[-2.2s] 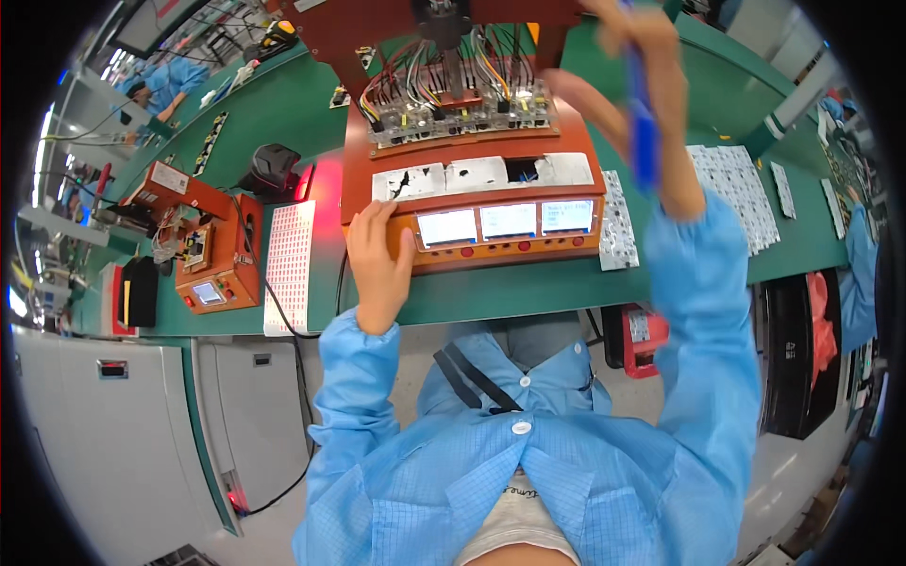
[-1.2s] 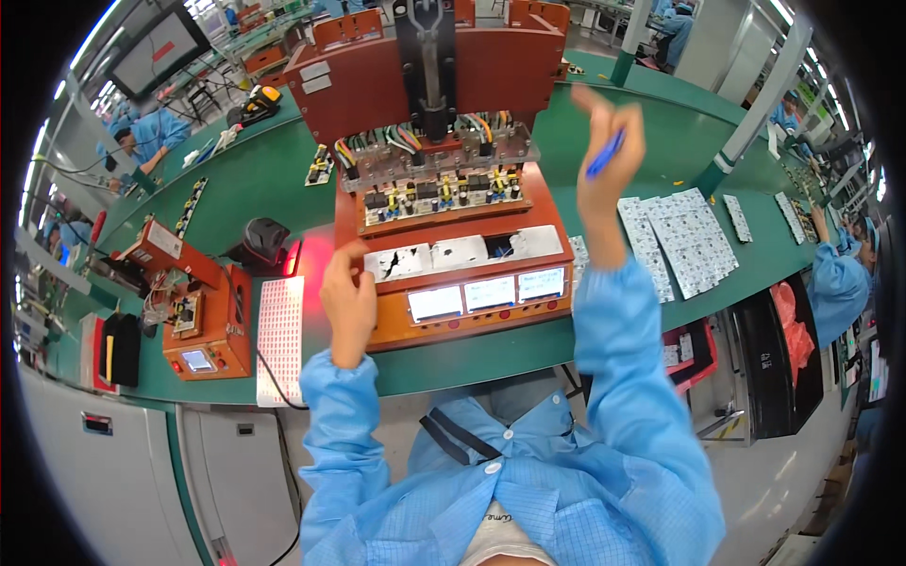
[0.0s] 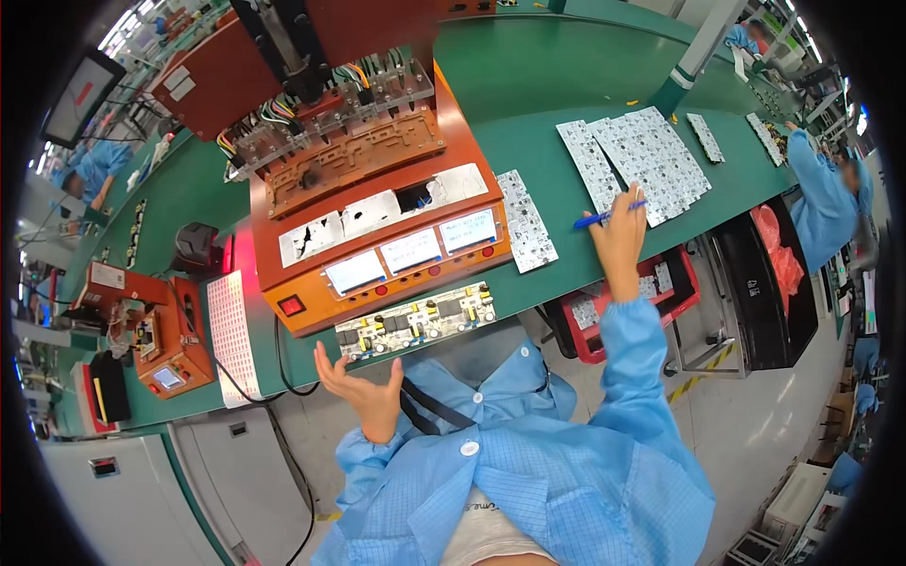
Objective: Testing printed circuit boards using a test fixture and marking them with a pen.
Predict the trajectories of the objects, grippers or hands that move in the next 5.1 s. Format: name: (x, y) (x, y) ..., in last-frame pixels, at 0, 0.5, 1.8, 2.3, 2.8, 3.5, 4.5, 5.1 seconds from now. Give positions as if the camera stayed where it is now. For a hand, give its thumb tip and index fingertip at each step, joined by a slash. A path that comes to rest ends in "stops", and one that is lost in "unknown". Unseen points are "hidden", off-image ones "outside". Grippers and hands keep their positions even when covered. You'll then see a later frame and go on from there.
blue marker pen: (606, 215) (612, 301) (452, 155) outside (493, 85) (530, 299) (352, 393) (381, 388)
long circuit board strip: (593, 175) (482, 277) (345, 155) (346, 165) stops
single square circuit board: (146, 338) (146, 338) (146, 338) (146, 338) (146, 338) (153, 332) (292, 413) (320, 415)
left hand: (393, 360)/(348, 355) (441, 362)/(460, 380) (289, 214)/(273, 205) (266, 261)/(246, 243) (315, 382)/(299, 376) (157, 326)/(147, 338) (258, 435)/(301, 402) (292, 430)/(335, 393)
right hand: (596, 206)/(615, 200) (576, 313)/(578, 299) (442, 158)/(454, 143) outside unknown

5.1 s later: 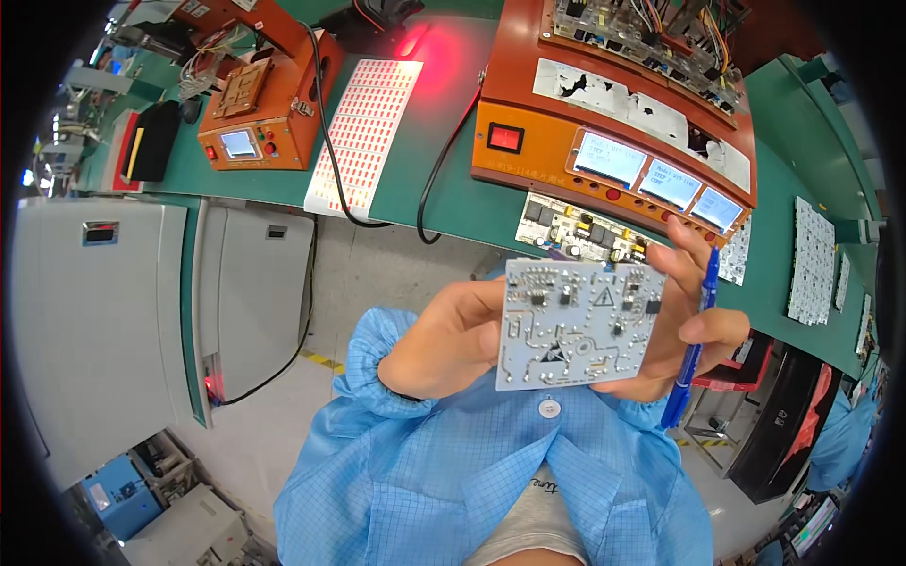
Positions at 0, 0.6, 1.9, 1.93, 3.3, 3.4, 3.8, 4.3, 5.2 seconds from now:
blue marker pen: (692, 340) (701, 336) (692, 384) (692, 385) (688, 340) (688, 336) (707, 345) (742, 371) (728, 377)
single square circuit board: (580, 324) (600, 337) (583, 358) (578, 358) (565, 318) (566, 318) (581, 332) (601, 375) (723, 339)
left hand: (496, 317)/(558, 287) (513, 366)/(580, 317) (472, 391)/(561, 343) (456, 386)/(554, 342) (472, 343)/(542, 290) (477, 344)/(545, 287) (483, 367)/(553, 297) (476, 416)/(605, 301) (658, 324)/(665, 319)
right hand: (566, 387)/(682, 322) (582, 382)/(696, 319) (575, 382)/(679, 396) (570, 380)/(675, 393) (568, 394)/(672, 314) (573, 390)/(675, 309) (590, 416)/(692, 314) (683, 368)/(733, 333) (673, 376)/(731, 356)

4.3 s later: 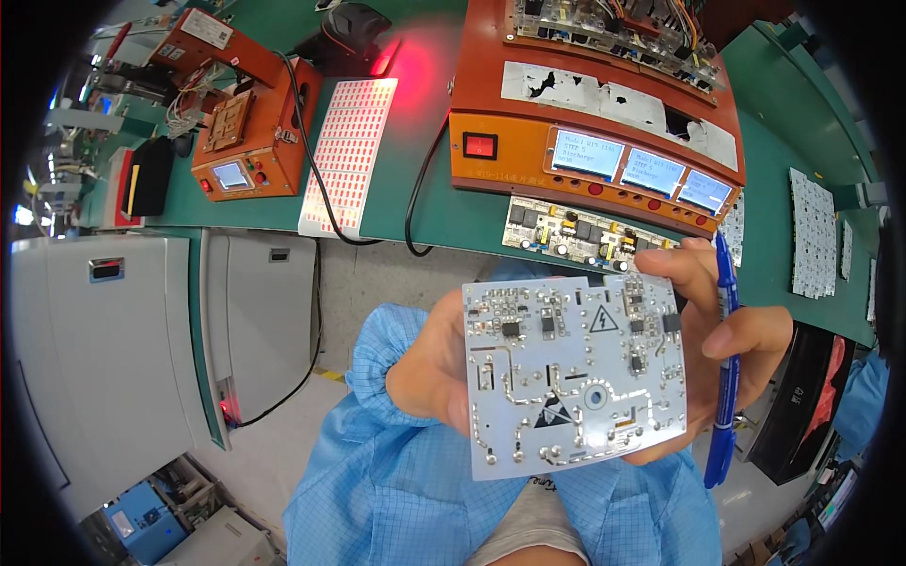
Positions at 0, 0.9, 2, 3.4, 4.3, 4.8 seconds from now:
blue marker pen: (726, 361) (731, 363) (741, 333) (624, 256) (670, 281) (752, 340)
long circuit board strip: (589, 236) (589, 236) (589, 236) (589, 236) (579, 242) (574, 255)
single square circuit board: (575, 374) (721, 325) (750, 332) stops
left hand: (455, 418)/(581, 300) (649, 316)/(660, 309) (564, 279)/(566, 277) (462, 273)/(465, 269) (520, 268)/(528, 215) (477, 293)/(468, 275)
right hand: (659, 363)/(716, 321) (673, 367)/(731, 341) (740, 303)/(725, 290) (578, 254)/(586, 250) (622, 265)/(628, 262) (754, 313)/(754, 318)

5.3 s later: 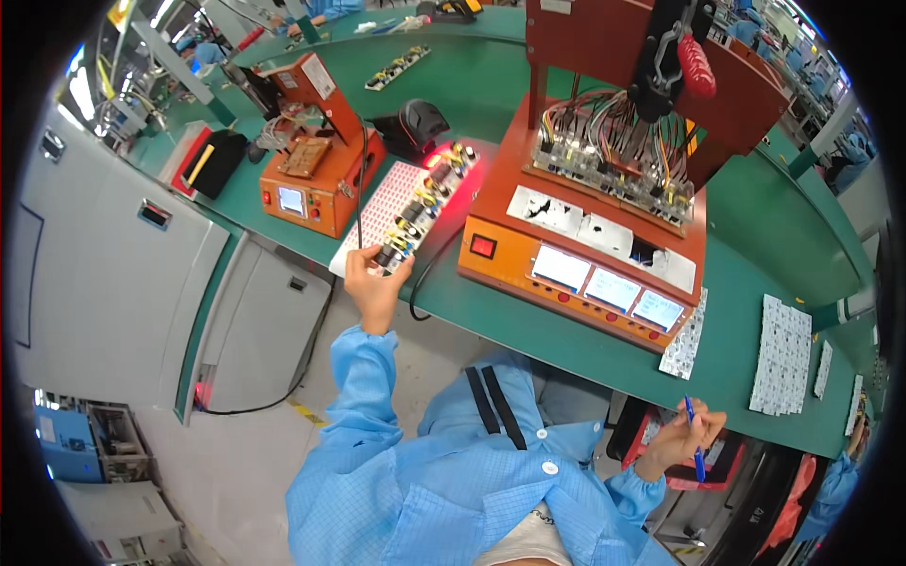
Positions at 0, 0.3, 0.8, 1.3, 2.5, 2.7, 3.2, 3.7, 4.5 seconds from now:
blue marker pen: (695, 439) (681, 432) (686, 414) (679, 408) (676, 407) (676, 409) (671, 407) (682, 352) (681, 315)
long circuit board strip: (425, 209) (431, 213) (442, 196) (448, 182) (470, 151) (481, 130) hidden hidden (504, 79)
red-handled fixture clamp lever: (695, 67) (695, 67) (695, 67) (695, 67) (695, 67) (695, 67) (695, 67) (692, 88) hidden
left hand: (406, 260)/(378, 251) (416, 264)/(389, 253) (425, 247)/(399, 236) (433, 229)/(405, 221) (460, 191)/(439, 179) (474, 159)/(451, 148) (489, 81)/(484, 71) (682, 94)/(685, 46) outside
right hand: (699, 416)/(699, 419) (688, 406)/(687, 409) (692, 387)/(691, 392) (685, 383)/(686, 387) (684, 383)/(683, 389) (684, 383)/(682, 388) (684, 390)/(679, 388) (686, 327)/(694, 314) (685, 289)/(687, 279)

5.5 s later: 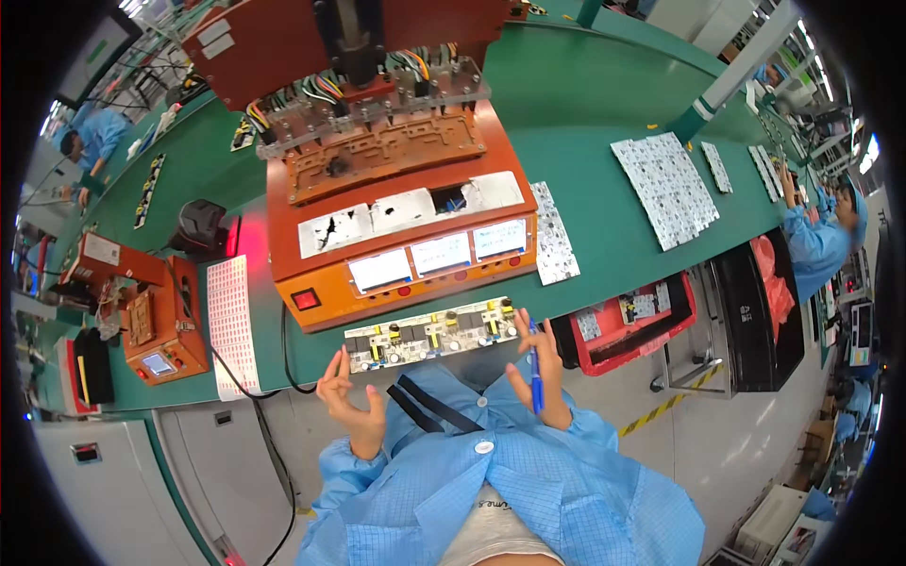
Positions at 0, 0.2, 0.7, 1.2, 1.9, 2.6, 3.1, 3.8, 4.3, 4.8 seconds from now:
blue marker pen: (535, 368) (563, 334) (650, 267) (587, 236) (490, 239) (426, 180) (527, 15) (409, 125) (387, 328) (414, 302)
short circuit board strip: (553, 233) (553, 233) (588, 237) (474, 249) (367, 219) (349, 154) (351, 169) stops
left hand: (367, 382)/(349, 376) (387, 381)/(357, 362) (494, 300)/(512, 260) (432, 255)/(443, 204) (341, 271)/(316, 247) (320, 209)/(288, 165) (286, 282)/(260, 246) (331, 353)/(319, 336) (374, 378)/(365, 370) (376, 379)/(368, 371)
right hand: (513, 357)/(528, 351) (542, 307)/(556, 293) (614, 256)/(619, 259) (546, 214)/(553, 227) (457, 233)/(476, 223) (408, 173)/(421, 154) outside (329, 61)/(383, 68) (365, 345)/(371, 338) (382, 328)/(392, 320)

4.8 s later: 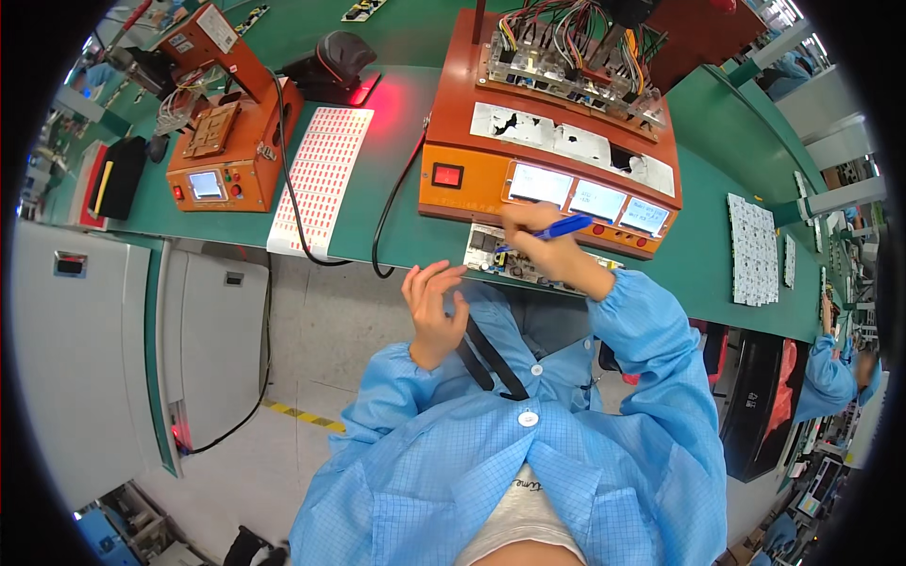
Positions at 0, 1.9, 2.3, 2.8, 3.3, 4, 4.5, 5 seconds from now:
blue marker pen: (552, 231) (688, 323) (686, 326) (676, 317) (673, 318) stops
long circuit board strip: (541, 262) (436, 186) (367, 160) (367, 157) (385, 112) (403, 73) (401, 72) (426, 25)
left hand: (456, 293)/(456, 280) (393, 276)/(359, 274) (359, 219)/(323, 221) (362, 218)/(329, 212) (376, 168)/(346, 163) (395, 122)/(362, 114) (393, 111)/(362, 107) (427, 33)/(392, 32)
right hand: (508, 241)/(519, 239) (679, 306)/(674, 309) (676, 304)/(673, 308) (671, 294)/(667, 300) (670, 295)/(664, 304) (668, 294)/(664, 301) (666, 294)/(661, 302) (666, 301)/(663, 305)

